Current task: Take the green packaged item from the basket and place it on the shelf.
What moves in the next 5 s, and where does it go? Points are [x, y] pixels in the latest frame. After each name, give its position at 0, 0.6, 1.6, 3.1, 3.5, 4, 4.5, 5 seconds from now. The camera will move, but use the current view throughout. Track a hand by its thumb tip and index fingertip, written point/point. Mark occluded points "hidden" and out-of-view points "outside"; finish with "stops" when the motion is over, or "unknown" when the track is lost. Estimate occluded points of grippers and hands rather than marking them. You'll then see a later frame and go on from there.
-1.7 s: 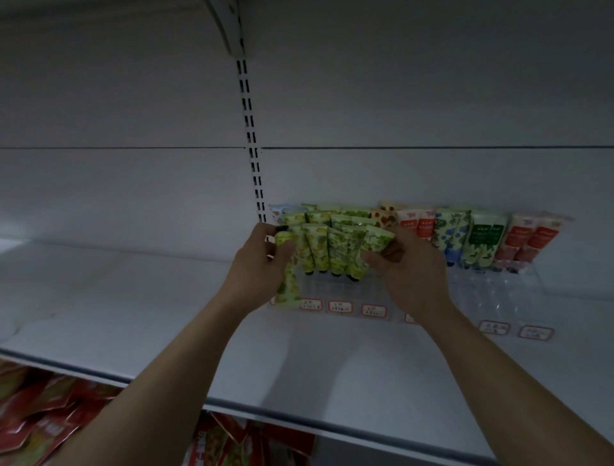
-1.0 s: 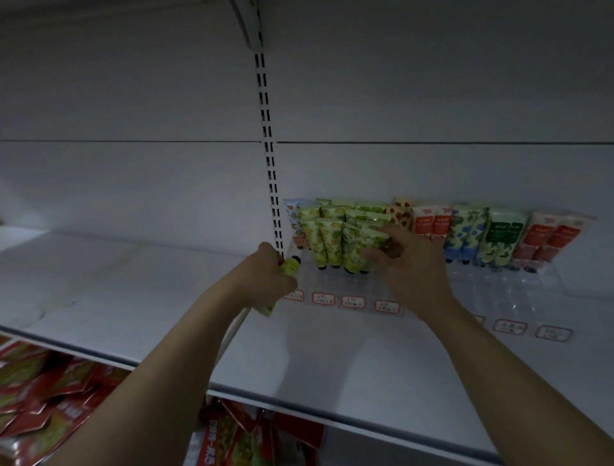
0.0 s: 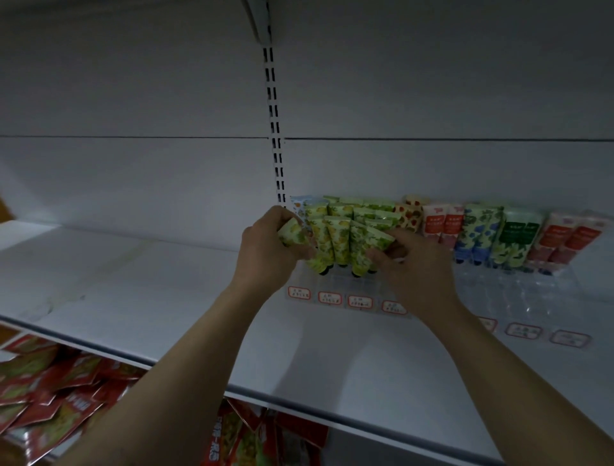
yellow-green hand cream tube: [305, 246] [310, 241] [322, 247] [321, 255] [326, 259] stops
green leaf-print hand cream tube: [370, 249] [378, 242] [379, 247] [354, 254] stops
left hand: [314, 250]/[300, 226] [307, 236]/[307, 224] [329, 244]/[322, 221] [310, 241]/[308, 240] [326, 244]/[322, 241] [322, 243]/[326, 238] [326, 341]/[321, 312] outside
right hand: [369, 244]/[375, 229] [378, 237]/[388, 216] [376, 239]/[386, 220] [354, 241]/[346, 228] [368, 249]/[371, 255] [360, 252]/[353, 230] [394, 404]/[396, 387] outside

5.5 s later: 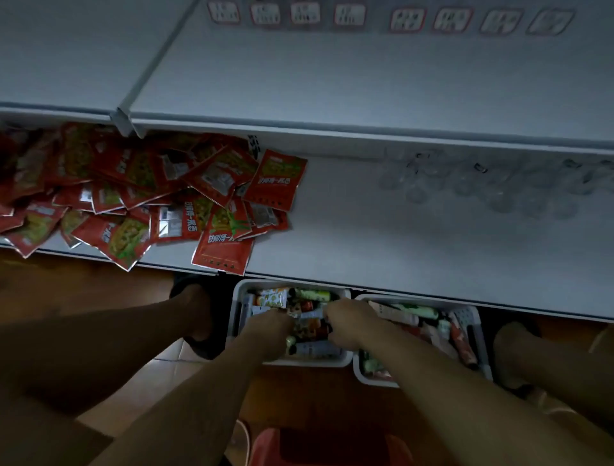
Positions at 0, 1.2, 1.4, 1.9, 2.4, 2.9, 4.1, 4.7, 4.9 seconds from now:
yellow-green hand cream tube: hidden [274, 308] [264, 280] [235, 126] outside outside outside outside outside
green leaf-print hand cream tube: hidden [304, 306] [307, 290] [323, 170] outside outside outside outside outside
left hand: [280, 338]/[288, 327] [281, 287]/[285, 297] [275, 250]/[288, 266] [271, 32]/[291, 91] outside outside outside outside outside
right hand: [339, 330]/[334, 328] [311, 335]/[317, 324] [309, 292]/[314, 310] [312, 205]/[322, 199] outside outside outside outside outside

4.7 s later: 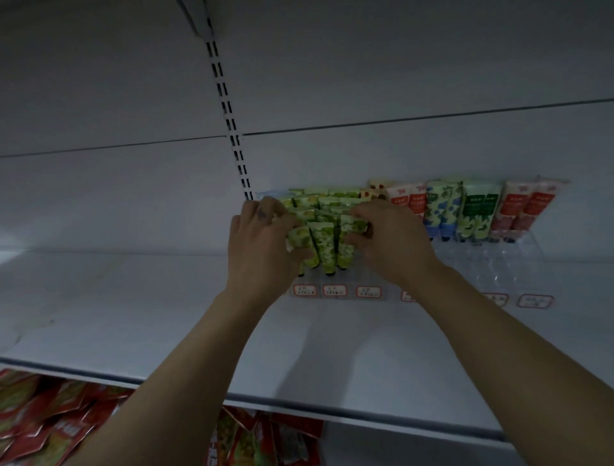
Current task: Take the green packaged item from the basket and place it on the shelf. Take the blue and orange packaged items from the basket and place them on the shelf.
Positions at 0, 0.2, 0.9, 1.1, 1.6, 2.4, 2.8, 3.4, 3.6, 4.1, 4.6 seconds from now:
left hand: [309, 254]/[295, 231] [306, 252]/[301, 220] [316, 244]/[304, 210] [317, 244]/[303, 214] [321, 239]/[307, 210] [314, 236]/[305, 218] [296, 258]/[280, 208] outside outside outside outside
right hand: [342, 228]/[347, 205] [343, 226]/[346, 203] [338, 232]/[342, 209] [336, 235]/[341, 211] [343, 235]/[341, 219] [341, 237]/[343, 219] [357, 271]/[376, 203] outside outside outside outside

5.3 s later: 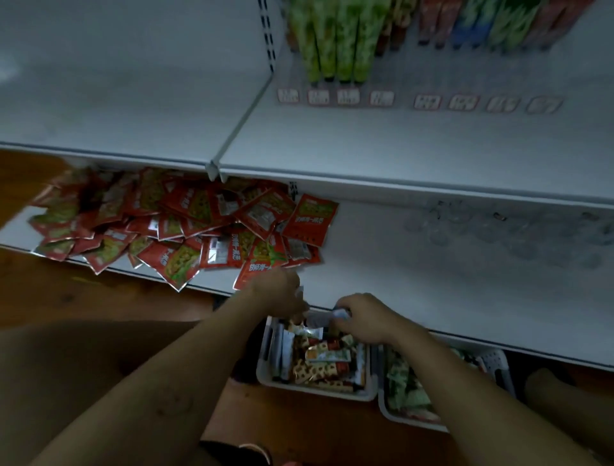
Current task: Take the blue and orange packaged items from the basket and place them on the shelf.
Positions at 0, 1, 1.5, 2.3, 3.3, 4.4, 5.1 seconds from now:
blue and orange hand cream tube: [298, 296] outside outside [301, 19] [306, 27] stops
blue and orange hand cream tube: [341, 315] outside [286, 4] [304, 14] [308, 22] outside outside
left hand: [309, 309]/[292, 299] outside outside outside/[281, 4] [294, 9]/[281, 10] [292, 9]/[284, 8] [292, 2]/[283, 3]
right hand: [328, 317]/[341, 328] outside outside outside outside outside outside

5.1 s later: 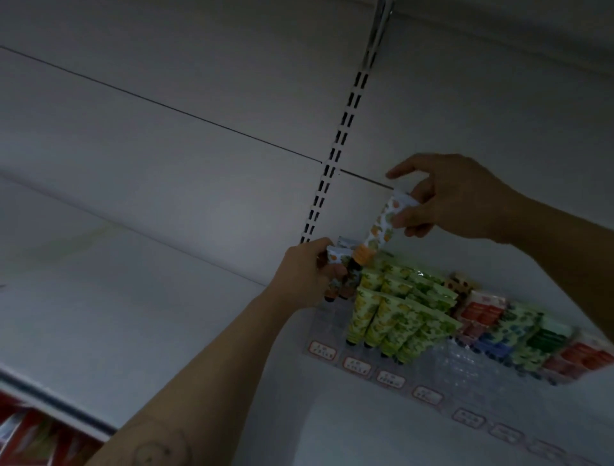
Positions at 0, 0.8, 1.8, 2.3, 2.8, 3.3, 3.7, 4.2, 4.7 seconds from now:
blue and orange hand cream tube: [383, 229] [351, 278] [351, 287] [363, 277] hidden hidden hidden hidden hidden
left hand: [342, 263]/[336, 264] [342, 269]/[327, 266] [345, 267]/[348, 255] [359, 292]/[346, 238] outside outside outside outside outside
right hand: [389, 224]/[386, 191] [344, 269]/[353, 251] [361, 257]/[358, 252] [390, 312]/[397, 251] outside outside outside outside outside

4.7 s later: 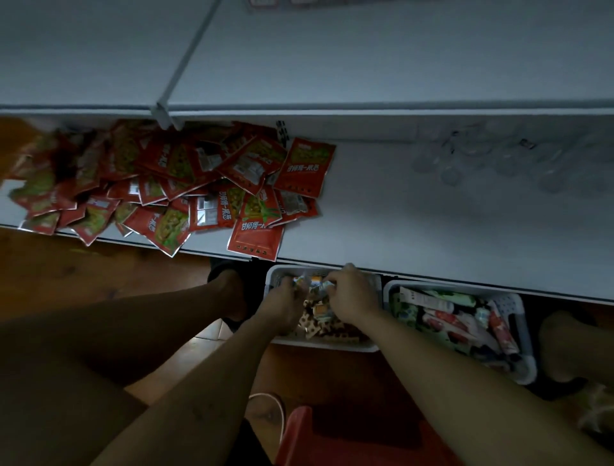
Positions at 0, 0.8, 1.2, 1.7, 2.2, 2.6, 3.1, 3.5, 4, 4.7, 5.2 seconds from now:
blue and orange hand cream tube: [299, 287] outside outside outside outside outside outside outside outside outside outside
blue and orange hand cream tube: [323, 285] [264, 42] outside outside outside outside outside outside outside outside hidden
left hand: [304, 283]/[295, 286] outside outside outside outside outside outside outside outside outside outside
right hand: [328, 285]/[323, 280] [259, 31]/[268, 27] outside outside outside outside outside outside outside outside outside

